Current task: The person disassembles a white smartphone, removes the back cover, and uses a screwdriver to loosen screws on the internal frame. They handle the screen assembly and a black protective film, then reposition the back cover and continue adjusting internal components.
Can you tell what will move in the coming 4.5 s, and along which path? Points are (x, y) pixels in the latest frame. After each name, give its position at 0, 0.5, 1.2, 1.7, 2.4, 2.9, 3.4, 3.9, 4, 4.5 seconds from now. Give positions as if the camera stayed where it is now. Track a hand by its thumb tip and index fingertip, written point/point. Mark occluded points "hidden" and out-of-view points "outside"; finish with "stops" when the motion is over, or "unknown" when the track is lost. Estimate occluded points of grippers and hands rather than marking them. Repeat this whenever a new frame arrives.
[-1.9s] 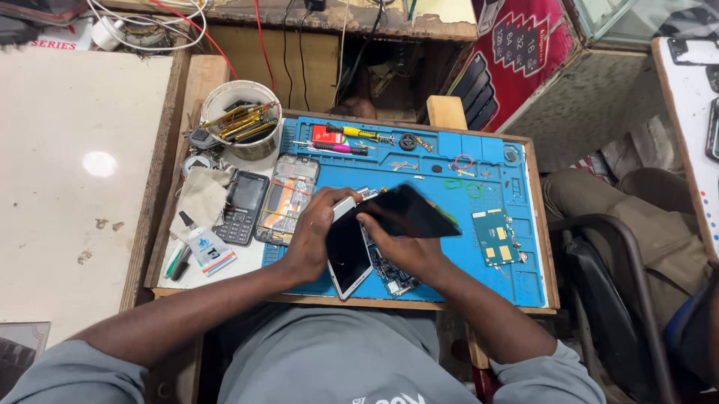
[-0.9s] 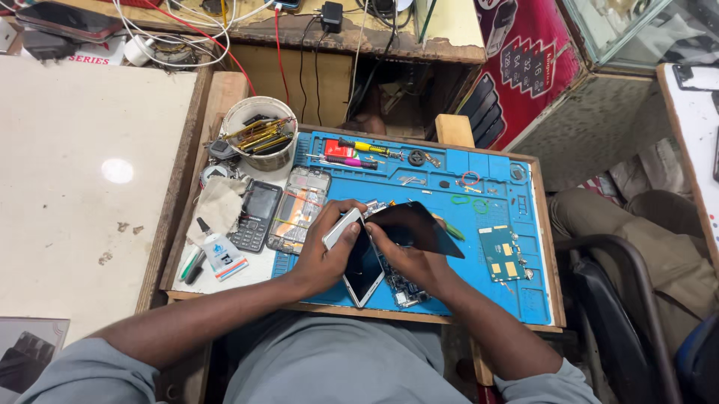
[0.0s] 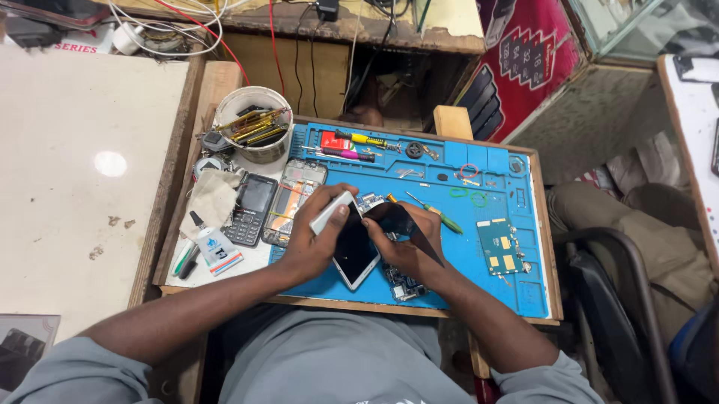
white smartphone: (348, 241) (329, 215) (317, 200) (319, 189) (335, 193) (335, 244) (324, 226) (333, 225) stops
black protective film: (404, 228) (413, 225) (440, 183) (428, 187) (448, 178) (426, 197) (434, 192) (444, 202) (439, 205) (425, 224)
left hand: (345, 209)/(353, 195) (315, 178)/(328, 161) (294, 168)/(308, 146) (287, 166)/(299, 139) (311, 178)/(310, 152) (362, 224)/(347, 224) (346, 200)/(340, 204) (341, 191)/(333, 203) (342, 189)/(329, 205) (335, 185)/(329, 193)
right hand: (366, 223)/(369, 216) (370, 223)/(374, 217) (377, 215)/(378, 218) (375, 218)/(374, 219) (391, 205)/(391, 198) (372, 219)/(377, 216) (379, 217)/(380, 216) (381, 210)/(377, 207) (380, 211)/(375, 208) (370, 219)/(376, 217)

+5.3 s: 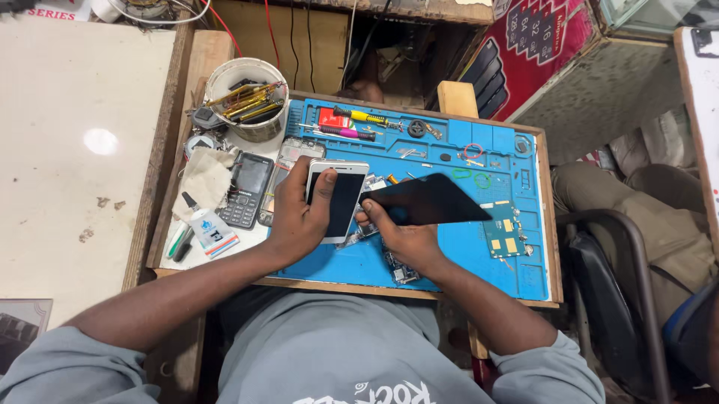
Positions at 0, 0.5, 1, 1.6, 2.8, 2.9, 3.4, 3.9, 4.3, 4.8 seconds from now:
white smartphone: (335, 202) (327, 195) (318, 188) (303, 165) (305, 165) (307, 164) (304, 163) (308, 165) (323, 175) (333, 195)
black protective film: (425, 201) (412, 205) (401, 219) (391, 219) (422, 193) (431, 187) (436, 185) (444, 185) (453, 184) (463, 189)
left hand: (333, 172)/(327, 174) (319, 157)/(324, 160) (304, 147)/(319, 146) (279, 123)/(293, 123) (300, 132)/(287, 122) (299, 136)/(288, 124) (293, 135)/(288, 125) (302, 147)/(301, 135) (325, 158)/(315, 145) (275, 151)/(321, 168)
right hand: (368, 206)/(363, 205) (358, 216)/(357, 214) (352, 220)/(354, 216) (350, 226)/(355, 224) (360, 212)/(356, 210) (367, 205)/(361, 206) (373, 200)/(363, 204) (380, 193)/(371, 191) (383, 189)/(378, 184) (394, 189)/(404, 180)

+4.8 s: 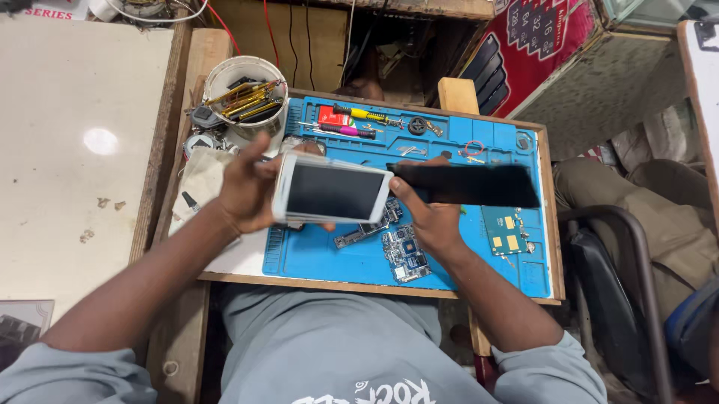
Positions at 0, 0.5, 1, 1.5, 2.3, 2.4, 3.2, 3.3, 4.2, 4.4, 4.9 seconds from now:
white smartphone: (333, 190) (339, 243) (323, 232) (320, 237) (326, 235) (328, 235) (319, 212) (319, 212) (326, 196) (319, 184) (317, 182)
black protective film: (464, 185) (428, 220) (426, 248) (372, 272) (398, 240) (395, 205) (412, 142) (411, 139) (370, 152) (363, 165) (360, 170)
left hand: (273, 145)/(321, 163) (346, 229)/(364, 191) (342, 189)/(372, 205) (341, 191)/(353, 237) (347, 190)/(362, 224) (345, 187)/(358, 227) (318, 156)/(359, 175) (316, 153)/(359, 172) (296, 143)/(336, 144) (286, 136)/(327, 149) (281, 136)/(327, 140)
right hand: (394, 184)/(404, 176) (372, 206)/(387, 202) (377, 226)/(386, 202) (365, 232)/(367, 210) (375, 214)/(379, 194) (374, 199)/(378, 189) (381, 196)/(380, 190) (380, 196)/(380, 189) (359, 204)/(362, 205) (352, 218)/(352, 218) (357, 217)/(355, 221)

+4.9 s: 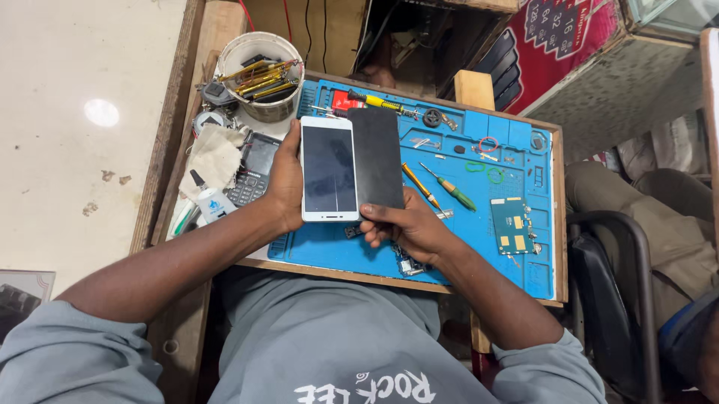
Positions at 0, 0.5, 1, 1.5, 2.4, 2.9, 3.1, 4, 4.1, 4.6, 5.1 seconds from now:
white smartphone: (329, 169) (333, 171) (336, 172) (333, 168) (334, 177) (331, 179) (332, 176) (345, 179) (344, 177) (350, 177) (355, 171)
black protective film: (376, 160) (373, 163) (397, 152) (426, 129) (378, 163) (375, 171) stops
wooden work tray with blue mat: (368, 180) (368, 180) (368, 180) (368, 180) (368, 180) (368, 180) (367, 181) (358, 196) (357, 196) (364, 193) (364, 193)
left hand: (295, 119)/(341, 127) (299, 121)/(340, 131) (298, 122)/(338, 140) (297, 115)/(331, 131) (314, 129)/(331, 112) (317, 130)/(334, 117) (315, 127)/(339, 117) (333, 126)/(355, 119) (330, 125)/(351, 118) (347, 140)/(330, 91) (351, 159)/(332, 85)
right hand: (368, 208)/(365, 212) (376, 200)/(369, 205) (394, 180)/(387, 192) (396, 179)/(393, 189) (376, 207)/(413, 182) (525, 157)/(574, 149) (526, 160)/(560, 168) (543, 159)/(546, 153) (542, 161)/(548, 154) (370, 218)/(380, 139) (358, 220)/(377, 138)

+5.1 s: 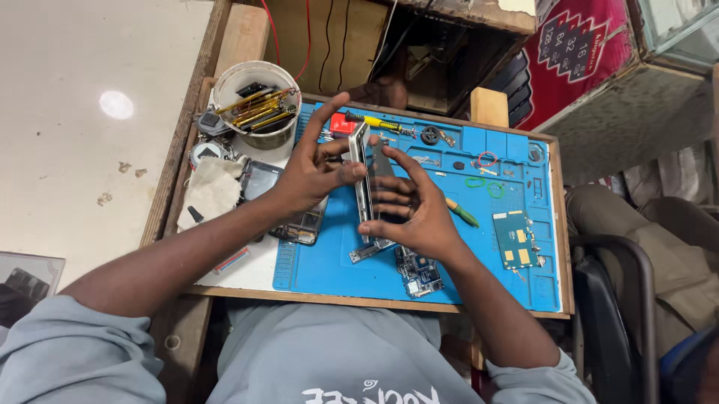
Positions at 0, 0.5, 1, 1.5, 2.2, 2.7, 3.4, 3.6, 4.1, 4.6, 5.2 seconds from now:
white smartphone: (364, 183) (370, 180) (373, 184) (370, 184) (374, 180) (393, 170) (384, 209) (382, 209) (350, 225) (357, 216) (357, 226)
orange screwdriver: (422, 201) (422, 201) (422, 201) (422, 201) (422, 201) (422, 201) (422, 201) (422, 201) (422, 201) (420, 199) (407, 187)
left hand: (360, 172)/(345, 98) (365, 181)/(347, 98) (365, 162)/(364, 122) (363, 157)/(365, 128) (359, 149)/(362, 148) (380, 208)/(363, 116) (366, 240)/(396, 178) (358, 228)/(391, 183) (328, 245)/(366, 203) (359, 253)/(374, 196) (366, 259)/(366, 208)
right hand: (364, 231)/(387, 150) (379, 231)/(395, 148) (388, 222)/(385, 160) (388, 223)/(382, 164) (394, 202)/(380, 170) (435, 162)/(391, 166) (425, 187)/(382, 195) (421, 192)/(381, 199) (449, 155)/(447, 146) (419, 206)/(406, 172) (410, 193)/(417, 169)

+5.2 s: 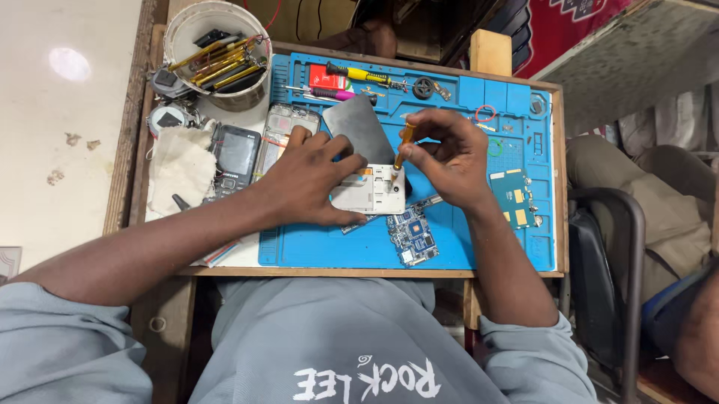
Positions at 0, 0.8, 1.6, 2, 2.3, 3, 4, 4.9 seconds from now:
left hand: (359, 224)/(357, 167) (367, 230)/(359, 170) (370, 225)/(354, 174) (371, 224)/(354, 173) (371, 226)/(357, 174) (372, 227)/(361, 168) (373, 230)/(361, 172) (364, 239)/(361, 175)
right hand: (406, 149)/(414, 121) (411, 138)/(424, 115) (386, 156)/(398, 125) (393, 156)/(409, 130) (394, 153)/(415, 126) (389, 164)/(406, 127) (389, 159)/(399, 120) (400, 157)/(413, 135)

